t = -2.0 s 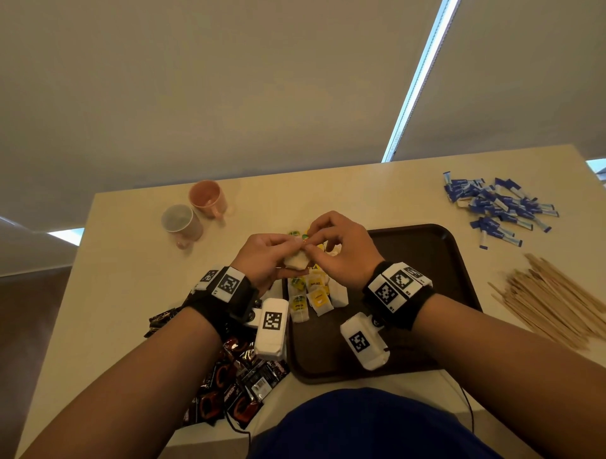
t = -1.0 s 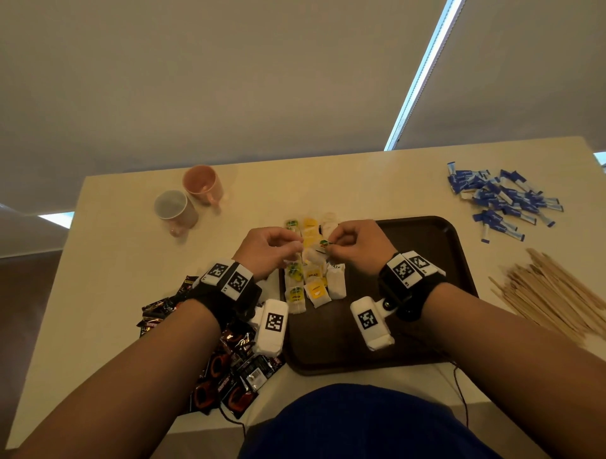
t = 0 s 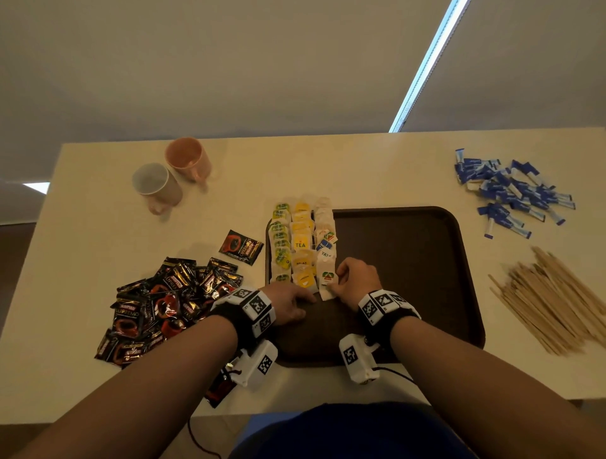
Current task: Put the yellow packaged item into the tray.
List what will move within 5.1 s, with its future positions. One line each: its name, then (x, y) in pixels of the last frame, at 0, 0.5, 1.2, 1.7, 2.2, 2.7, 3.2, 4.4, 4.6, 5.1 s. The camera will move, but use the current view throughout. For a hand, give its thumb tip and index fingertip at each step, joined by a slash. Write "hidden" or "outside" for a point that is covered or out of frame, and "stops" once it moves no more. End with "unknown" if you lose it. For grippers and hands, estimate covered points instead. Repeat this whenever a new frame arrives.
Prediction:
white tea bag with green tag: (327, 284) (324, 284) (322, 284) (321, 283) (322, 281) (323, 277) (323, 276) (335, 270) (332, 277) (283, 314)
white tea bag with blue tag: (326, 258) (326, 258) (326, 258) (326, 258) (326, 258) (325, 258) (324, 260) (338, 254) (337, 262) (282, 299)
left hand: (305, 312)/(315, 297) (298, 308)/(306, 293) (296, 307)/(302, 299) (291, 300)/(295, 294) (289, 296)/(291, 291) (285, 296)/(289, 293) (286, 296)/(290, 292) (289, 294)/(292, 290) (293, 291)/(297, 285) (268, 313)/(270, 310)
right hand: (328, 287)/(336, 276) (324, 290)/(334, 277) (317, 290)/(332, 270) (323, 280)/(338, 260) (317, 282)/(327, 252) (320, 282)/(326, 262) (320, 278)/(326, 250) (333, 268)/(338, 263) (331, 275)/(335, 265) (281, 314)/(285, 310)

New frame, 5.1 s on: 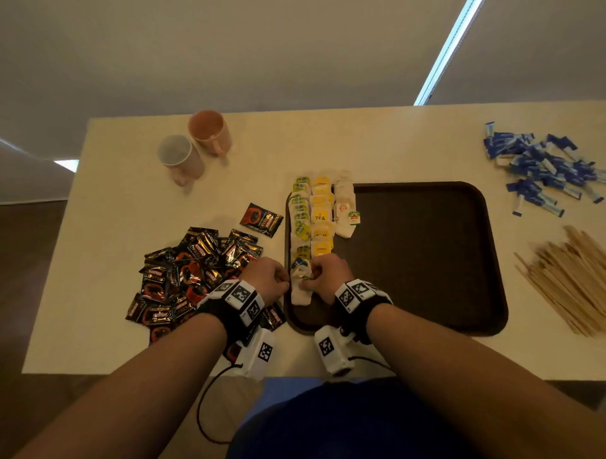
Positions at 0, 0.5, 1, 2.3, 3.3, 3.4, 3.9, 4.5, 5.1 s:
white tea bag with green tag: (302, 284) (303, 273) (305, 268) stops
white tea bag with blue tag: (302, 268) (302, 261) (307, 253) stops
white tea bags with red-marked tags: (346, 216) (346, 216) (346, 216) (360, 221) (324, 267) stops
bunch of plain white tea bags: (344, 187) (344, 187) (344, 187) (344, 187) (344, 187) (344, 187) (344, 187) (348, 198) (313, 265)
left hand: (287, 283)/(289, 280) (301, 296)/(305, 293) (303, 289)/(305, 283) (302, 282)/(306, 278) (295, 269)/(291, 249) (296, 270)/(290, 250) (286, 264)/(288, 250) (285, 259)/(289, 253) (304, 273)/(308, 257)
right hand: (300, 284)/(304, 280) (302, 273)/(315, 271) (311, 263)/(315, 256) (353, 223)/(362, 219) (327, 269)/(336, 253) (328, 268)/(337, 255) (359, 216)/(365, 195) (355, 192)/(353, 194) (314, 262)/(311, 258)

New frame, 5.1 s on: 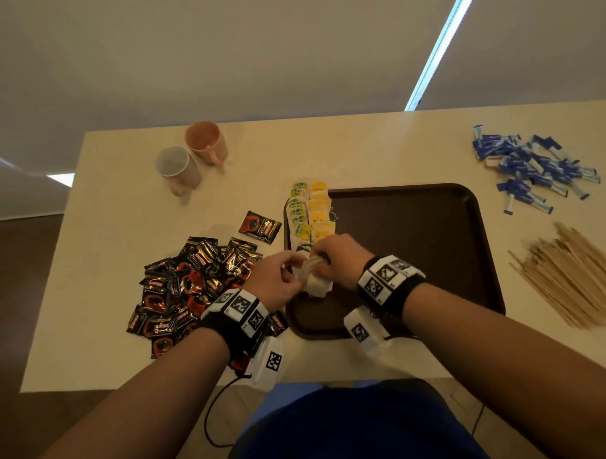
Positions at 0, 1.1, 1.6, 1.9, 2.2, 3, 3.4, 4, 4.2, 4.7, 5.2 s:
bunch of plain white tea bags: (313, 270) (315, 286) (316, 290) stops
left hand: (305, 278)/(308, 262) (300, 284)/(295, 263) (299, 284)/(296, 266) (302, 275)/(291, 250) (305, 278)/(297, 252) (297, 242)/(294, 242) (297, 241)/(294, 229) (296, 237)/(292, 203) (295, 235)/(291, 204) (306, 292)/(299, 263) (303, 278)/(297, 252)
right hand: (314, 266)/(311, 263) (326, 281)/(337, 269) (327, 279)/(332, 274) (328, 269)/(337, 255) (328, 269)/(331, 262) (326, 245)/(331, 240) (326, 238)/(327, 234) (324, 235)/(323, 235) (324, 236)/(323, 233) (317, 274)/(325, 270) (324, 255)/(328, 250)

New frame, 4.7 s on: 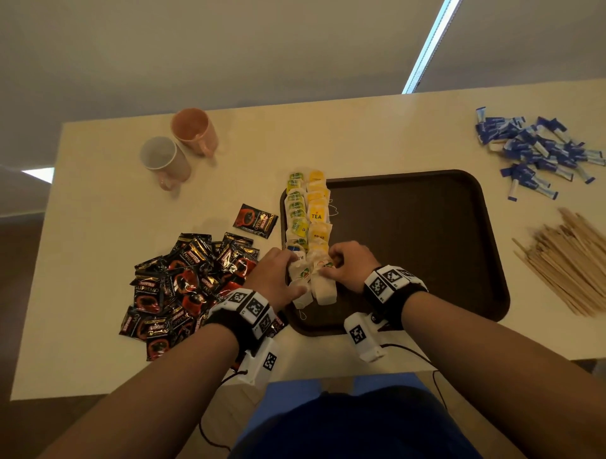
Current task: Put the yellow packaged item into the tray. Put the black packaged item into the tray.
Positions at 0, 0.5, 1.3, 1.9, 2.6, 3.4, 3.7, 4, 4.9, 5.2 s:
bunch of black coffee sachets: hidden hidden (260, 269) (260, 269) (245, 262) (250, 226) (258, 234) (304, 225) (317, 203) (314, 196)
black coffee sachet: hidden hidden hidden hidden hidden hidden hidden hidden (346, 209) (338, 197)
left hand: (306, 287)/(298, 258) (303, 273)/(295, 246) (254, 266)/(255, 259) (217, 306)/(215, 311) (227, 302)/(235, 293) (218, 264)/(211, 261) (246, 232)/(243, 217) (302, 223)/(298, 216) (319, 188)/(311, 189) (315, 181)/(312, 182)
right hand: (318, 269)/(326, 264) (324, 248)/(328, 243) (321, 251)/(324, 255) (240, 268)/(251, 256) (234, 289)/(242, 250) (229, 241)/(237, 219) (240, 258)/(242, 233) (294, 252)/(294, 221) (353, 224)/(350, 214) (342, 209)/(342, 202)

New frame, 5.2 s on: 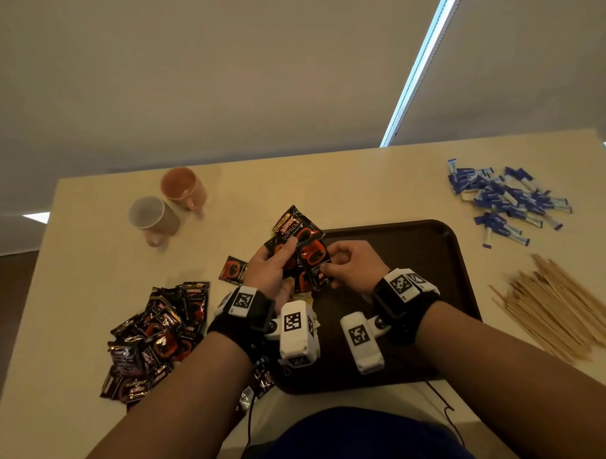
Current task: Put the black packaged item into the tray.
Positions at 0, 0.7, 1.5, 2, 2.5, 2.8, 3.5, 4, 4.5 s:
bunch of black coffee sachets: (297, 248) (280, 250) (279, 255) (259, 251) (258, 257) (257, 257) (262, 259) (262, 264) (258, 269)
black coffee sachet: (315, 258) (342, 244) (323, 235) (321, 235) (323, 230) stops
black coffee sachet: hidden (286, 229) (284, 233) (264, 229) (260, 236) (259, 237) (264, 238) (264, 245) (258, 252)
black coffee sachet: hidden (288, 272) (287, 274) (269, 270) (267, 278) (266, 278) (270, 280) (270, 289) (266, 295)
left hand: (294, 241)/(292, 240) (284, 250)/(276, 239) (282, 253)/(276, 243) (265, 250)/(260, 239) (261, 257)/(255, 247) (260, 257)/(255, 247) (264, 259)/(258, 249) (265, 268)/(259, 257) (259, 275)/(253, 263)
right hand: (321, 268)/(320, 260) (352, 250)/(345, 232) (330, 226)/(327, 217) (322, 230)/(325, 232) (316, 241)/(312, 244) (314, 240)/(306, 245) (316, 260)/(308, 265) (308, 273)/(308, 276) (304, 286)/(312, 292)

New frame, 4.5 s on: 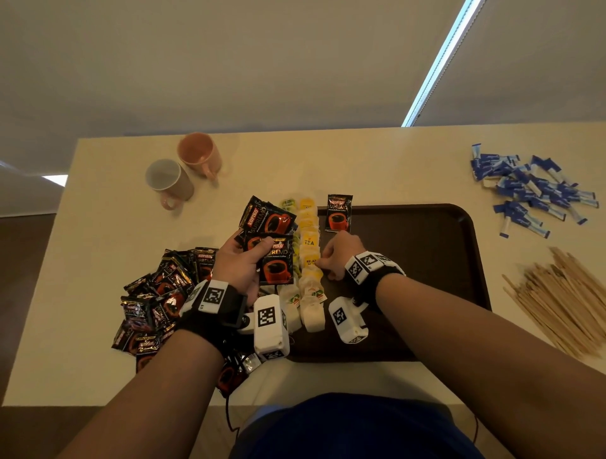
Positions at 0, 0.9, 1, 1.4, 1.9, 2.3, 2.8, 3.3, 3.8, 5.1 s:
bunch of black coffee sachets: (269, 239) (283, 242) (284, 243) (291, 248) (297, 248) (285, 239) (280, 241) (280, 240) (283, 240) (287, 233)
black coffee sachet: (272, 220) (287, 222) (288, 223) (297, 228) (320, 224) (340, 218) (337, 221) (332, 220) (332, 221) (331, 213)
black coffee sachet: (276, 263) (289, 268) (289, 268) (295, 273) (299, 266) (287, 258) (284, 259) (284, 258) (285, 259) (334, 245)
left hand: (271, 242)/(266, 231) (284, 245)/(275, 233) (285, 245)/(275, 233) (293, 251)/(287, 238) (299, 243)/(292, 233) (285, 236)/(276, 227) (281, 237)/(274, 229) (280, 237)/(273, 228) (282, 237)/(275, 228) (280, 235)/(284, 229)
right hand: (314, 260)/(322, 267) (315, 289)/(319, 293) (312, 290)/(315, 294) (324, 222)/(326, 223) (330, 233)/(334, 229) (349, 221)/(355, 222) (342, 222)/(349, 227) (340, 218)/(346, 219) (345, 215)/(346, 216) (343, 244)/(345, 243)

